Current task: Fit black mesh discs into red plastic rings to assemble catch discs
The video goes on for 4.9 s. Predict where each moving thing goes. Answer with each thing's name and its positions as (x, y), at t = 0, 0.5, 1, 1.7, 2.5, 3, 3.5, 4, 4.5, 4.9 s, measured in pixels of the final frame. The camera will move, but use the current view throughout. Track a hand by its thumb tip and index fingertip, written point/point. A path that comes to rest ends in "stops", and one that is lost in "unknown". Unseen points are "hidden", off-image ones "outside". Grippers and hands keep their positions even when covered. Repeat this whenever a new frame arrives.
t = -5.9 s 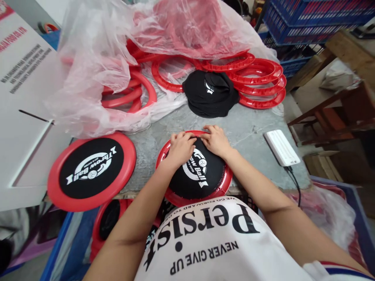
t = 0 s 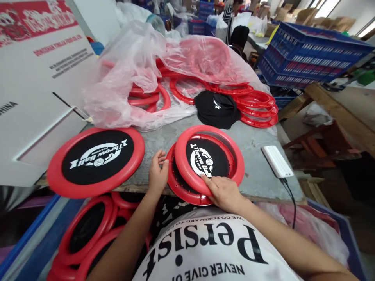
red ring with black mesh disc: (198, 168) (199, 177) (201, 184) (206, 182) (223, 171) (239, 161) (256, 134) (228, 143) (223, 219) (222, 230)
red plastic cover ring: (209, 160) (207, 170) (209, 176) (216, 175) (224, 159) (226, 150) (208, 125) (207, 154) (233, 247) (223, 250)
left hand: (166, 159)/(162, 150) (167, 162)/(168, 152) (169, 163)/(172, 156) (175, 167)/(178, 155) (217, 185)/(223, 169) (221, 183)/(227, 161) (207, 175)/(200, 148) (225, 187)/(226, 171) (197, 266)/(192, 207) (209, 241)/(212, 221)
right hand: (211, 189)/(201, 175) (214, 202)/(199, 187) (216, 214)/(205, 197) (239, 201)/(230, 191) unknown

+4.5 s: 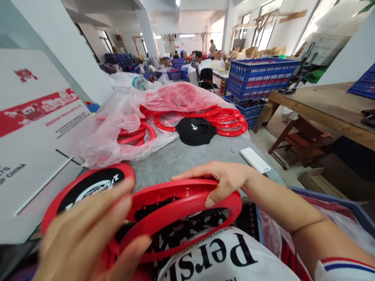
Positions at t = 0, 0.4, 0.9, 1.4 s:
red ring with black mesh disc: (173, 205) (187, 223) (196, 239) (190, 227)
red plastic cover ring: (180, 223) (189, 239) (198, 273) (193, 258)
left hand: (149, 238)/(133, 188) (175, 234)/(185, 222) (175, 265)/(188, 235) (167, 250)/(179, 225)
right hand: (207, 209)/(170, 181) (211, 233)/(195, 213) (230, 257)/(219, 251) (225, 238)/(221, 221)

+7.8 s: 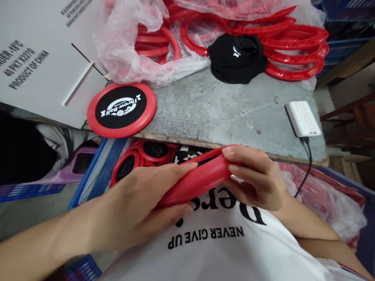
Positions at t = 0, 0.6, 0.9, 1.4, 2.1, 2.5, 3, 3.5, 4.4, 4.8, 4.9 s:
red ring with black mesh disc: (196, 172) (205, 151) (207, 152) (210, 148) (231, 145) (220, 147) (196, 140) (207, 140) (218, 148) (219, 146) (221, 150)
red plastic cover ring: (198, 183) (206, 157) (208, 155) (210, 150) (231, 147) (219, 148) (196, 141) (207, 141) (218, 149) (219, 147) (220, 151)
left hand: (189, 204)/(203, 169) (189, 174)/(191, 150) (187, 158)/(187, 148) (218, 140)/(210, 138) (232, 139)/(215, 135) (206, 134)/(199, 131) (207, 119)/(189, 118) (210, 133)/(203, 128) (207, 144)/(200, 137) (216, 150)/(205, 141) (219, 155)/(206, 146)
right hand: (224, 177)/(226, 170) (236, 141)/(246, 132) (231, 140)/(242, 133) (239, 126)/(239, 127) (281, 137)/(263, 146) (279, 139)/(260, 148) (257, 131)/(233, 138) (229, 129)/(227, 131) (260, 144)/(249, 144) (241, 146)/(243, 140) (238, 151)/(242, 145)

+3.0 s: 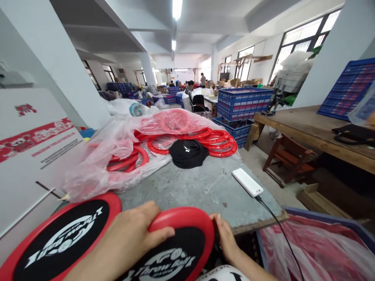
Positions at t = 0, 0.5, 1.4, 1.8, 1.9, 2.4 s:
red ring with black mesh disc: (165, 254) (175, 250) (190, 253) (187, 254) (191, 258) (206, 255)
red plastic cover ring: (165, 255) (175, 252) (190, 255) (188, 255) (191, 260) (206, 256)
left hand: (170, 225)/(154, 230) (177, 239)/(170, 234) (175, 257)/(169, 246) (188, 258)/(174, 253) (192, 265)/(176, 259) (186, 271)/(182, 246)
right hand: (217, 213)/(205, 225) (188, 233)/(193, 225) (222, 230)/(219, 228) (200, 250)/(208, 232) (200, 257)/(209, 238) (244, 240)/(239, 236)

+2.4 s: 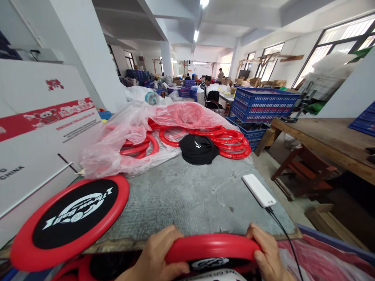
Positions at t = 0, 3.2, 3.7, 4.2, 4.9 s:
red ring with black mesh disc: (212, 259) outside (116, 265) outside outside
red plastic cover ring: (212, 261) outside (116, 265) outside outside
right hand: (256, 254)/(248, 247) (193, 220)/(196, 221) (206, 227)/(207, 230) (206, 231)/(209, 231) (186, 230)/(190, 228)

